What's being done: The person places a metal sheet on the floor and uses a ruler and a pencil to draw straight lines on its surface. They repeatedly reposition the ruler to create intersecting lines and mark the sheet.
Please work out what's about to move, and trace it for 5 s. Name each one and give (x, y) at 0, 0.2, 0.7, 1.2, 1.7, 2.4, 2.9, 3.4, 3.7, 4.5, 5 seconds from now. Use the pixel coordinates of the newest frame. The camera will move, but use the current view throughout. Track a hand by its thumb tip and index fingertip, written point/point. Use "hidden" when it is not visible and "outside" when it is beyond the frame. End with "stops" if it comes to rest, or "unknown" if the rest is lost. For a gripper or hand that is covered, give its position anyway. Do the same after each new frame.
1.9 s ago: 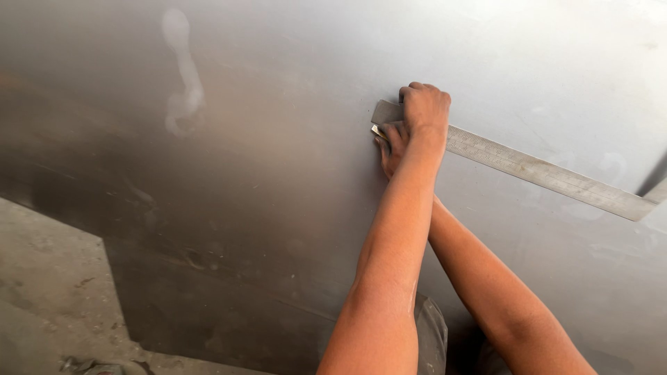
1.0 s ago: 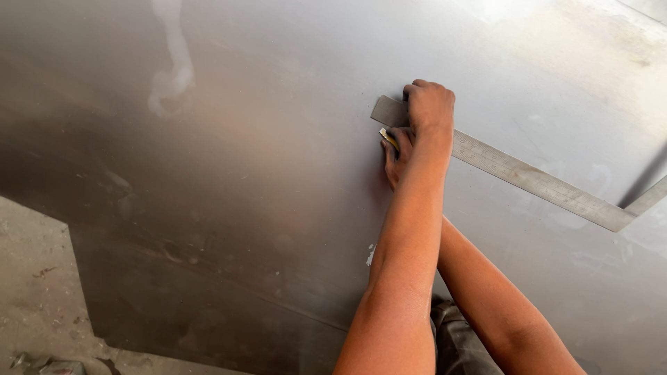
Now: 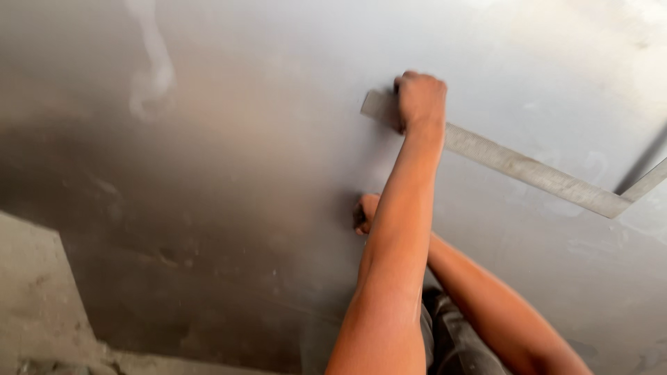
small yellow marker with white tip: (373, 133) (372, 136) (370, 124) (368, 123) (362, 120) (368, 123) (367, 123) (366, 122) (369, 124) (375, 127) (461, 200)
left hand: (418, 106)/(418, 93) (418, 104)/(414, 98) (420, 104)/(416, 101) (419, 102)/(416, 99) (417, 103)/(414, 101) (417, 98)/(414, 96) (420, 99)/(418, 99) (420, 98)/(417, 97) (417, 100)/(416, 100) (416, 108)/(416, 107) (414, 91)/(415, 91)
right hand: (375, 151)/(379, 148) (369, 141)/(376, 135) (367, 129)/(373, 120) (365, 129)/(369, 120) (365, 125)/(370, 128) (366, 128)/(372, 121) (354, 164)/(359, 159) (366, 129)/(373, 124) (363, 148)/(366, 145) (374, 134)/(375, 126) (410, 212)/(399, 203)

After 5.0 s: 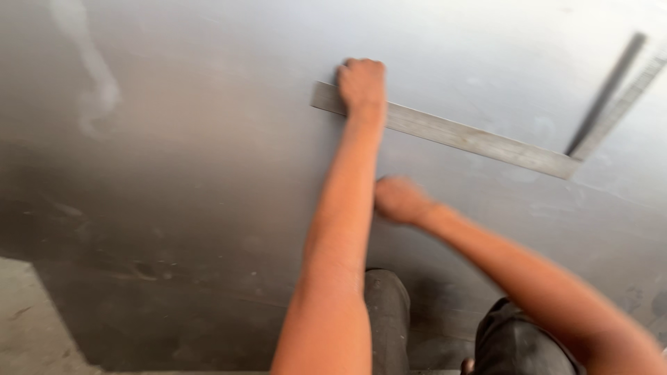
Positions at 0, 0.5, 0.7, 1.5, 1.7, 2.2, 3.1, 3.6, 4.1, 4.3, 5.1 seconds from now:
L-shaped steel square ruler: (445, 132) (433, 202) (455, 241) (577, 282) (574, 281) (570, 278) (588, 296) (589, 298) (421, 256) (395, 246) (390, 233)
small yellow marker with white tip: (424, 179) (502, 229) (529, 247) (620, 296) (625, 299) (608, 317) (490, 276) hidden hidden hidden (447, 268)
left hand: (366, 78)/(368, 78) (335, 209)/(319, 184) (353, 252)/(343, 227) (500, 273)/(504, 253) (494, 269)/(496, 247) (489, 258)/(496, 243) (519, 265)/(520, 257) (525, 262)/(524, 256) (328, 241)/(335, 215) (301, 236)/(298, 209) (288, 220)/(283, 191)
right hand: (377, 198)/(367, 190) (524, 194)/(533, 185) (533, 248)/(540, 244) (621, 300)/(631, 298) (628, 302)/(629, 300) (607, 302)/(608, 302) (488, 278)/(491, 277) (473, 304)/(474, 295) (481, 289)/(490, 284) (451, 280)/(460, 276) (448, 272)/(449, 270)

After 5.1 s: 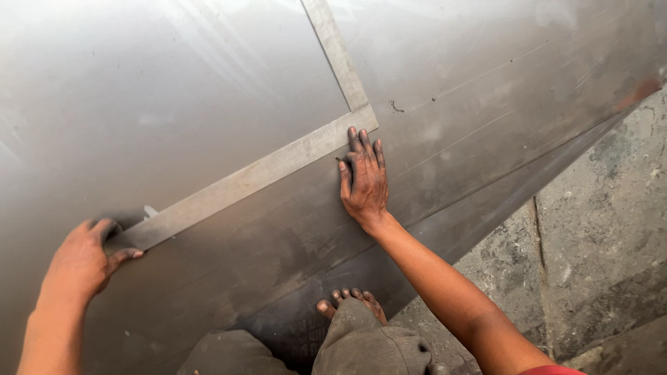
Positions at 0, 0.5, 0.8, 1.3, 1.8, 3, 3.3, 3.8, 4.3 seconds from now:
L-shaped steel square ruler: (253, 177) (278, 163) (259, 174) (242, 185) (241, 185) (244, 183) (243, 184) (253, 178) (261, 148)
small yellow marker with white tip: (340, 159) (211, 261) (149, 255) (139, 257) hidden (152, 247) (158, 269) (156, 253) hidden
left hand: (142, 252)/(114, 229) (155, 205)/(157, 204) (170, 193)/(164, 195) (168, 197)/(158, 198) (167, 212)/(157, 195) (165, 203)/(151, 203) (167, 213)/(155, 203) (176, 202)/(166, 195) (156, 182)/(133, 158)
right hand: (343, 162)/(345, 159) (226, 257)/(211, 252) (157, 258)/(150, 249) (143, 259)/(138, 254) (195, 282)/(194, 278) (157, 253)/(157, 248) (171, 277)/(169, 271) (170, 264)/(171, 258) (370, 94)/(375, 86)

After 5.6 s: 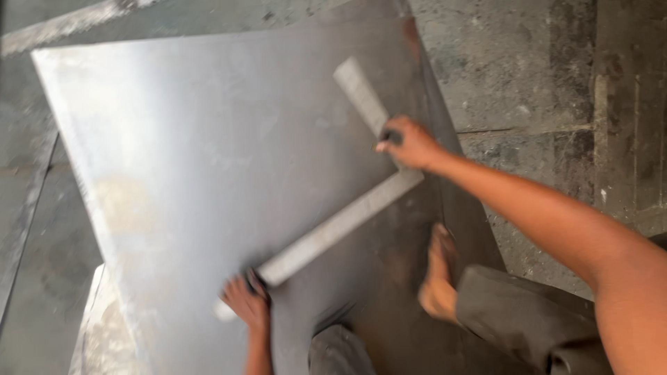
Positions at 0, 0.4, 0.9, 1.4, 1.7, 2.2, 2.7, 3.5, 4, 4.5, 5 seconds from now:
L-shaped steel square ruler: (325, 235) (340, 88) (333, 100) (309, 102) (306, 108) stops
small yellow marker with white tip: hidden (440, 36) (424, 46) (454, 87) (442, 120) (424, 101) (420, 102) (415, 105) (419, 104) (418, 100) (411, 105)
left hand: (253, 267)/(244, 269) (277, 116)/(252, 111) (274, 129)/(248, 119) (277, 112)/(253, 102) (270, 116)/(249, 106) (263, 123)/(242, 113) (270, 117)/(253, 104) stops
right hand: (376, 148)/(384, 130) (425, 35)/(433, 33) (417, 45)/(424, 43) (446, 82)/(446, 82) (437, 121)/(440, 114) (421, 104)/(422, 95) (424, 149)/(424, 145) (419, 117)/(419, 112) (416, 109)/(418, 101) (416, 104)/(417, 96) (415, 115)/(417, 108)

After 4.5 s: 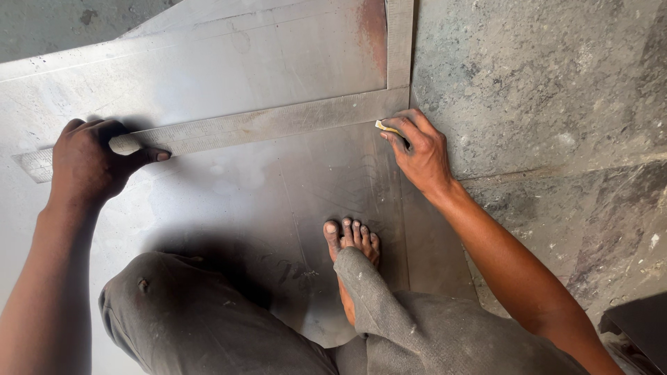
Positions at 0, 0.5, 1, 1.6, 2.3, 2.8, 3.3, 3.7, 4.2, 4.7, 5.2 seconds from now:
small yellow marker with white tip: (389, 128) (383, 124) (392, 132) (380, 164) (383, 138) (370, 127) (380, 136) (370, 127) (373, 156) (361, 132) (361, 133)
left hand: (163, 158)/(134, 147) (165, 159)/(137, 140) (164, 160)/(134, 144) (163, 160)/(137, 142) (163, 158)/(139, 143) (163, 158)/(136, 145) (164, 158)/(138, 143) (164, 157)/(138, 145) (166, 156)/(142, 140) (167, 156)/(139, 138) (166, 156)/(141, 134)
right hand: (385, 134)/(388, 122) (388, 141)/(392, 130) (384, 134)/(388, 123) (373, 178)/(376, 165) (377, 144)/(380, 130) (377, 133)/(378, 125) (373, 147)/(377, 134) (373, 135)/(377, 128) (369, 165)/(370, 154) (356, 139)/(359, 127) (363, 199)/(365, 188)

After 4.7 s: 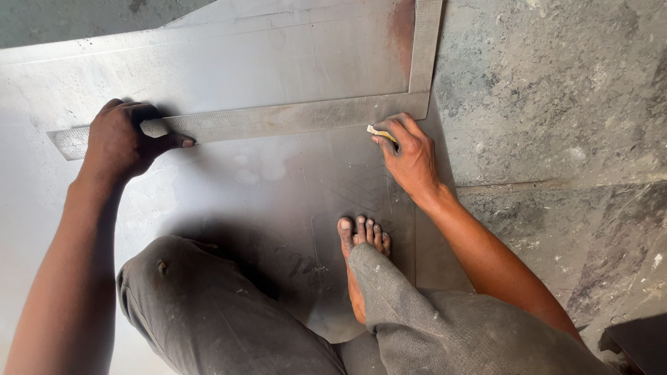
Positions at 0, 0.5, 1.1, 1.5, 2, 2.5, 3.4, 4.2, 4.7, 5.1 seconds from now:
small yellow marker with white tip: (380, 133) (381, 134) (381, 136) (385, 143) (389, 152) (363, 136) (360, 131) (362, 135) (361, 157) (351, 136)
right hand: (375, 139)/(379, 128) (375, 200)/(378, 189) (375, 139)/(379, 130) (369, 199)/(372, 183) (383, 158)/(385, 144) (359, 141)/(361, 129) (363, 147)/(367, 137) (358, 139)/(360, 132) (355, 170)/(356, 157) (346, 142)/(347, 131)

